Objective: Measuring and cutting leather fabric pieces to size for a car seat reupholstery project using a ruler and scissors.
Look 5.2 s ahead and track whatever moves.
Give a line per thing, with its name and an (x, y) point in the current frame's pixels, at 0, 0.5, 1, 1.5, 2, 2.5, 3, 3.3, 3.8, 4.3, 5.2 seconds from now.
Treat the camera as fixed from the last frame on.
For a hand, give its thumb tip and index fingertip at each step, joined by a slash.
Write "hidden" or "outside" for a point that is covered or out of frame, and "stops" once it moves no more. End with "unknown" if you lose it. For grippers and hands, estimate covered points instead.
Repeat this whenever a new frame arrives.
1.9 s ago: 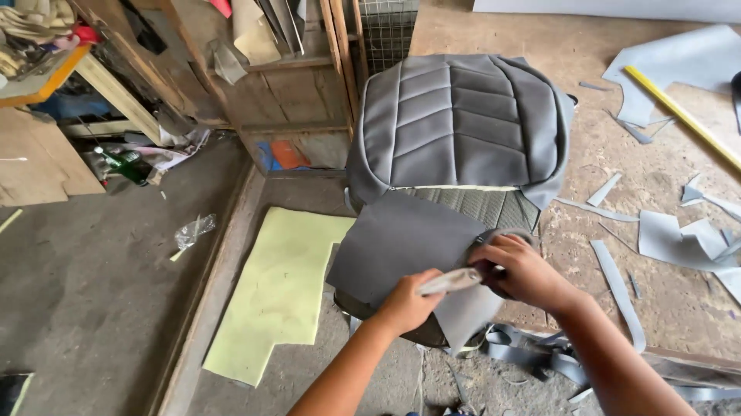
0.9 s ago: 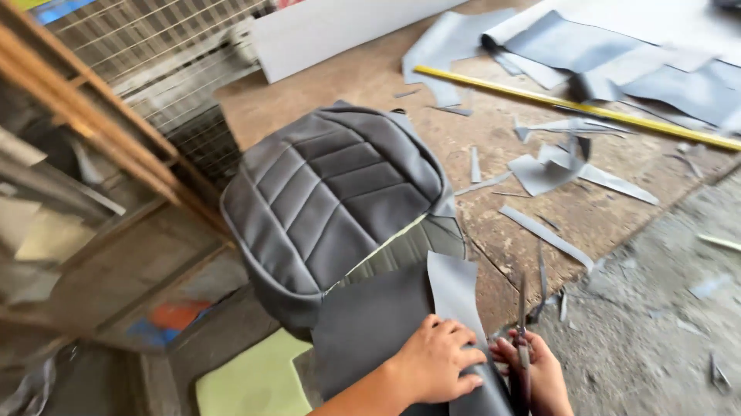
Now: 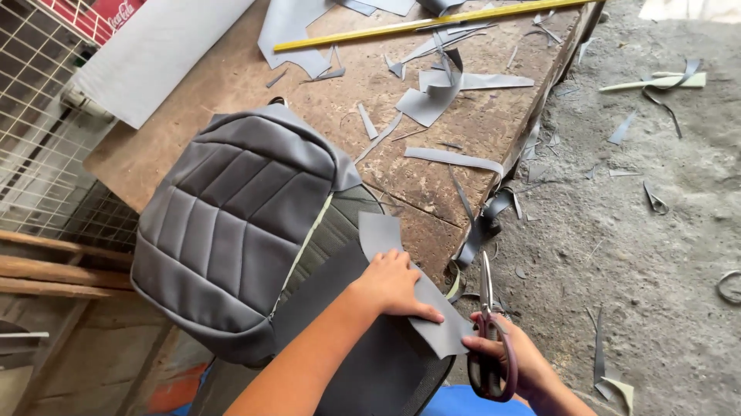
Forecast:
maroon-handled scissors: (487, 320) (487, 311) (482, 320) (469, 332) (496, 304) (494, 310) (509, 410) outside (451, 386) (469, 399) (529, 361)
left hand: (444, 320)/(416, 281) (445, 311)/(423, 280) (416, 268)/(403, 255) (426, 296)/(419, 291) (435, 334)/(432, 298) (435, 335)/(437, 305) (454, 340)/(446, 301) (456, 340)/(448, 300) (455, 344)/(447, 301) (460, 346)/(444, 297) (419, 347)/(426, 294)
right hand: (465, 340)/(471, 320) (462, 338)/(481, 302) (462, 342)/(472, 312) (447, 351)/(462, 315) (467, 318)/(481, 305) (466, 329)/(476, 309) outside/(496, 412) outside/(481, 413) (431, 387)/(443, 387) outside (471, 311)/(490, 322)

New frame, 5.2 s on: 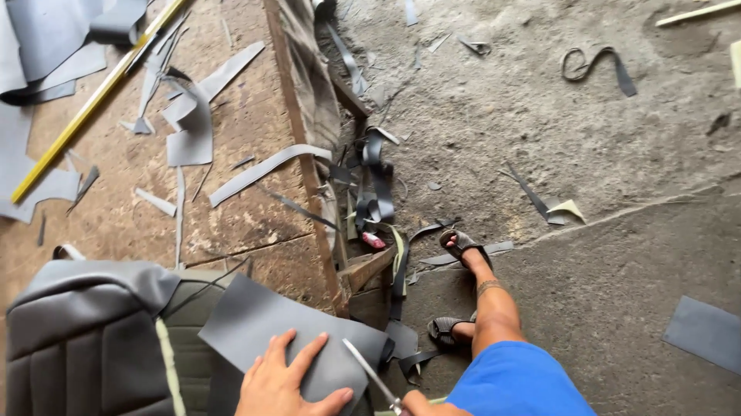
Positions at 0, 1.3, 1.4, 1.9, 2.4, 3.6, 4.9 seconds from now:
maroon-handled scissors: (388, 395) (411, 384) (407, 383) (378, 392) (404, 377) (353, 382) (373, 365)
light gray leather piece: (295, 341) (282, 353) (283, 350) (265, 336) (280, 342) (268, 346) (276, 345)
left hand: (349, 393)/(322, 333) (362, 403)/(334, 342) (361, 403)/(334, 342) (315, 373)/(286, 334) (329, 363)/(315, 333) (341, 390)/(300, 348) (354, 379)/(312, 328)
right hand: (288, 409)/(322, 393) outside/(423, 400) (404, 414)/(416, 394) (386, 398)/(397, 393) (408, 396)/(416, 387) (365, 398)/(374, 370) (360, 401)/(377, 373)

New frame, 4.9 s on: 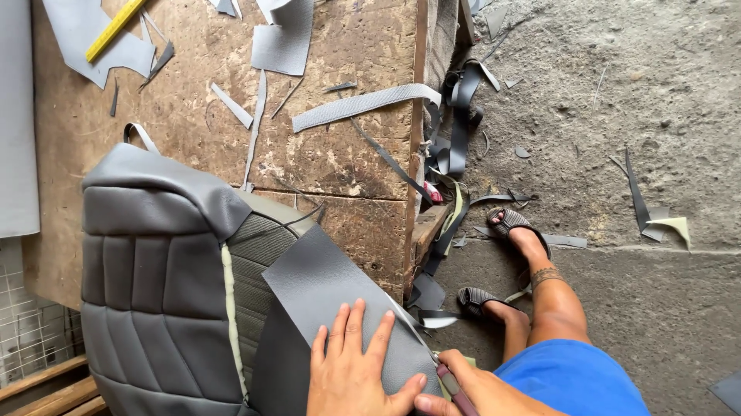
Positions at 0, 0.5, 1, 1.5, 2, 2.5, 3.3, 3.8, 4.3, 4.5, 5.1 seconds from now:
maroon-handled scissors: (440, 367) (444, 366) (429, 346) (443, 363) (441, 354) (479, 301) outside outside outside (516, 414) outside
light gray leather piece: (347, 318) (344, 311) (340, 314) (344, 317) (347, 316) (358, 336) (343, 321) (353, 330) (354, 332) (343, 317) (355, 336)
left hand: (422, 381)/(389, 313) (426, 382)/(390, 314) (426, 376)/(390, 319) (373, 350)/(381, 324) (415, 372)/(384, 324) (434, 392)/(398, 329) (430, 363)/(400, 302) (441, 384)/(400, 304) (441, 388)/(404, 310) (437, 382)/(405, 306) (443, 398)/(404, 313)
right hand: (422, 404)/(440, 373) (437, 397)/(449, 369) (418, 373)/(430, 349) (442, 404)/(446, 365) (438, 383)/(449, 363) (503, 306)/(477, 325) outside outside outside outside outside

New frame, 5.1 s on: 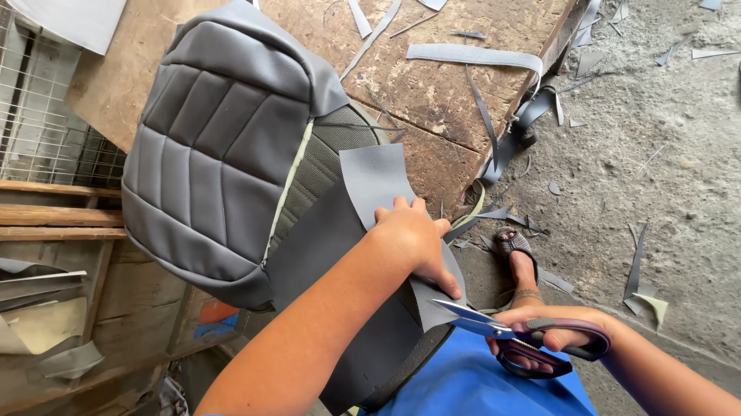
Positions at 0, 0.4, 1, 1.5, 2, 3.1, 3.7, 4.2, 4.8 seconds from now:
maroon-handled scissors: (509, 334) (518, 341) (518, 346) (506, 346) (499, 334) (490, 295) (459, 269) (454, 265) (448, 252)
light gray leather piece: (399, 231) (404, 232) (404, 223) (403, 222) (405, 211) (394, 177) (405, 167) (379, 162) (384, 160)
left hand: (464, 298)/(443, 234) (468, 299)/(447, 232) (471, 290)/(452, 227) (474, 293)/(453, 226) (475, 271)/(460, 214) (444, 247)/(444, 211) (461, 210)/(489, 182) (422, 203)/(441, 202) (427, 199)/(439, 200)
right hand: (555, 346)/(492, 355) (552, 358)/(507, 365) (553, 342)/(505, 354) (529, 333)/(487, 369) (521, 303)/(471, 349) (507, 249)/(470, 314) (461, 216)/(436, 285) (451, 215)/(435, 284) (439, 202)/(425, 268)

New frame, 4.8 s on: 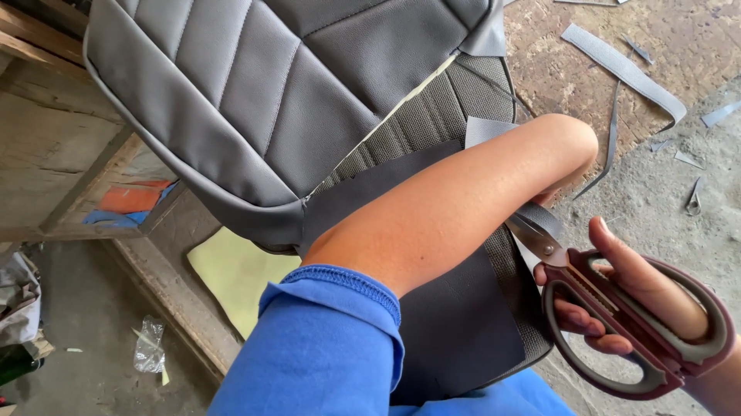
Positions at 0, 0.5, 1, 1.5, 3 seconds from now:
maroon-handled scissors: (579, 277) (565, 259) (563, 244) (600, 323) outside
light gray leather piece: (492, 136) (487, 132) (490, 138) (496, 179) outside
left hand: (531, 203)/(527, 205) (536, 194)/(536, 185) (539, 198)/(542, 188) (513, 209)/(512, 222) outside
right hand: (592, 223)/(533, 281) (584, 204)/(525, 263) (575, 189)/(522, 253) (625, 325)/(567, 340) outside

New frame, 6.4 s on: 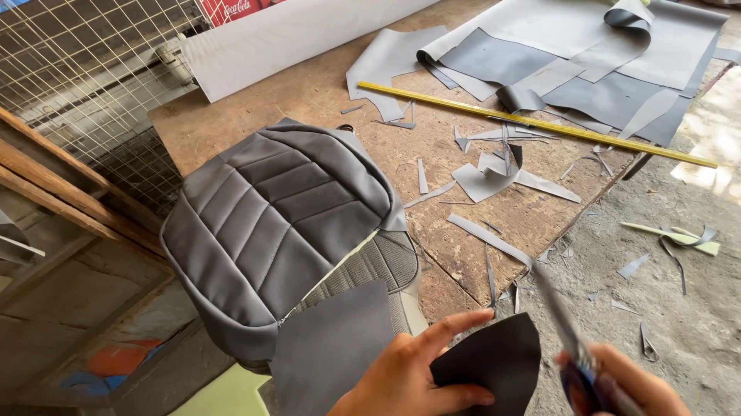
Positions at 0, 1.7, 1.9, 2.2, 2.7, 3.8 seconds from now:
maroon-handled scissors: (579, 358) hidden hidden (509, 341) (515, 315) (471, 245)
light gray leather piece: (496, 367) (440, 255) (467, 284) (476, 298) (480, 301) (432, 347)
left hand: (485, 399)/(489, 315) (445, 278)/(432, 251) (463, 306)/(427, 263) (471, 338)/(429, 287) (472, 342)/(441, 284) (458, 410)/(429, 386)

